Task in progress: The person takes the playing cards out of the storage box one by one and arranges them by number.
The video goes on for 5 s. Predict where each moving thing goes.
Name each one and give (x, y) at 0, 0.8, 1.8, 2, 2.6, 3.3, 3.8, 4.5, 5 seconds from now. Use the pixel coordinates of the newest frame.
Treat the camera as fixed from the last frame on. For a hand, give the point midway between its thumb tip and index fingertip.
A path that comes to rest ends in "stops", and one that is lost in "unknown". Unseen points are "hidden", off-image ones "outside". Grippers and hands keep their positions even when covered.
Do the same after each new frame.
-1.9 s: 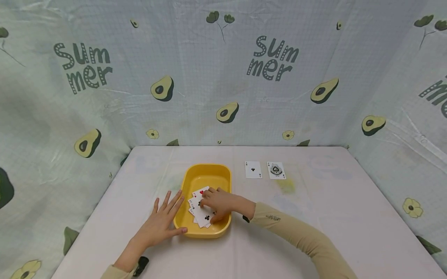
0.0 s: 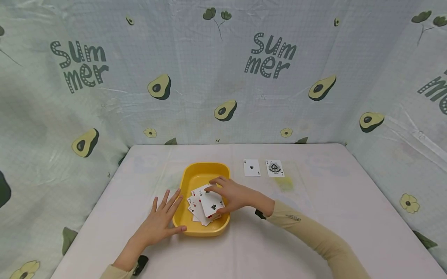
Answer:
two of clubs playing card: (212, 201) (230, 190) (247, 192) (248, 193) (253, 193) stops
right hand: (208, 202) (226, 191) (243, 194) (244, 195) (248, 194) stops

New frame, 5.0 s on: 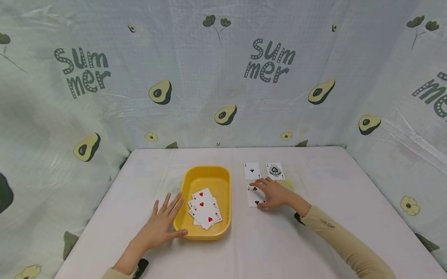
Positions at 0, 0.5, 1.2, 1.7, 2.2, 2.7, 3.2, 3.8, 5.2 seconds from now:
right hand: (250, 195) (243, 191) (224, 189) (210, 199) (202, 209) (200, 213) (200, 214) (201, 214) (202, 207)

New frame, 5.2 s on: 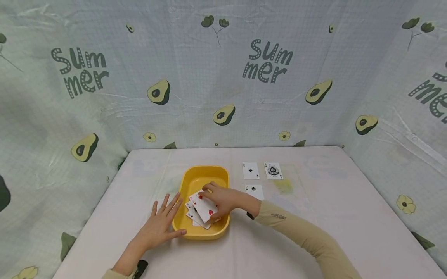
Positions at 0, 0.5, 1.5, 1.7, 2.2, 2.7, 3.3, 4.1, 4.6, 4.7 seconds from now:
two of hearts playing card: (206, 205) (210, 199) (230, 195) (236, 193) (248, 194) (261, 198) (274, 198) (280, 197) stops
right hand: (200, 207) (205, 200) (224, 197) (230, 196) (242, 197) (255, 200) (269, 200) (275, 199) stops

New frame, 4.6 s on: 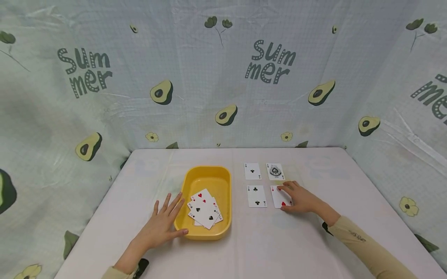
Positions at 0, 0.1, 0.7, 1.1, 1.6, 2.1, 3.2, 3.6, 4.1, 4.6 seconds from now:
right hand: (276, 198) (276, 197) (276, 197) (276, 197) (275, 194) (268, 192) (238, 193) (226, 195) (215, 201) (207, 206)

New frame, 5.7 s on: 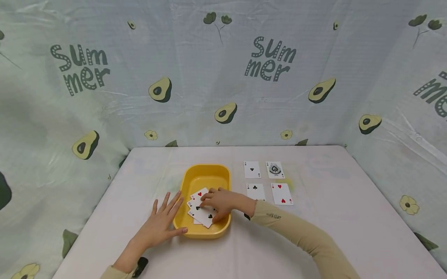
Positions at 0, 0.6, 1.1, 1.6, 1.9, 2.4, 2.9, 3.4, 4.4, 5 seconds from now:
two of spades playing card: (204, 212) (205, 214) (206, 212) (205, 208) (206, 207) (210, 200) (220, 197) (236, 196) (266, 194) (286, 194)
right hand: (203, 215) (204, 219) (201, 214) (200, 211) (199, 209) (204, 203) (215, 199) (230, 196) (259, 195) (280, 195)

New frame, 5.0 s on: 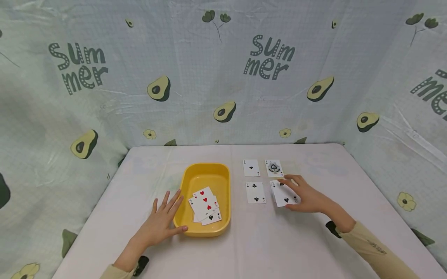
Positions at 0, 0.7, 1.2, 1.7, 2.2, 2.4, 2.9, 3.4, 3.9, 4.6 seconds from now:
two of spades playing card: (285, 192) (301, 190) (306, 190) stops
right hand: (279, 193) (296, 190) (300, 190) (300, 190) (302, 190) (302, 190) (302, 190) (288, 185) (264, 187) (226, 190)

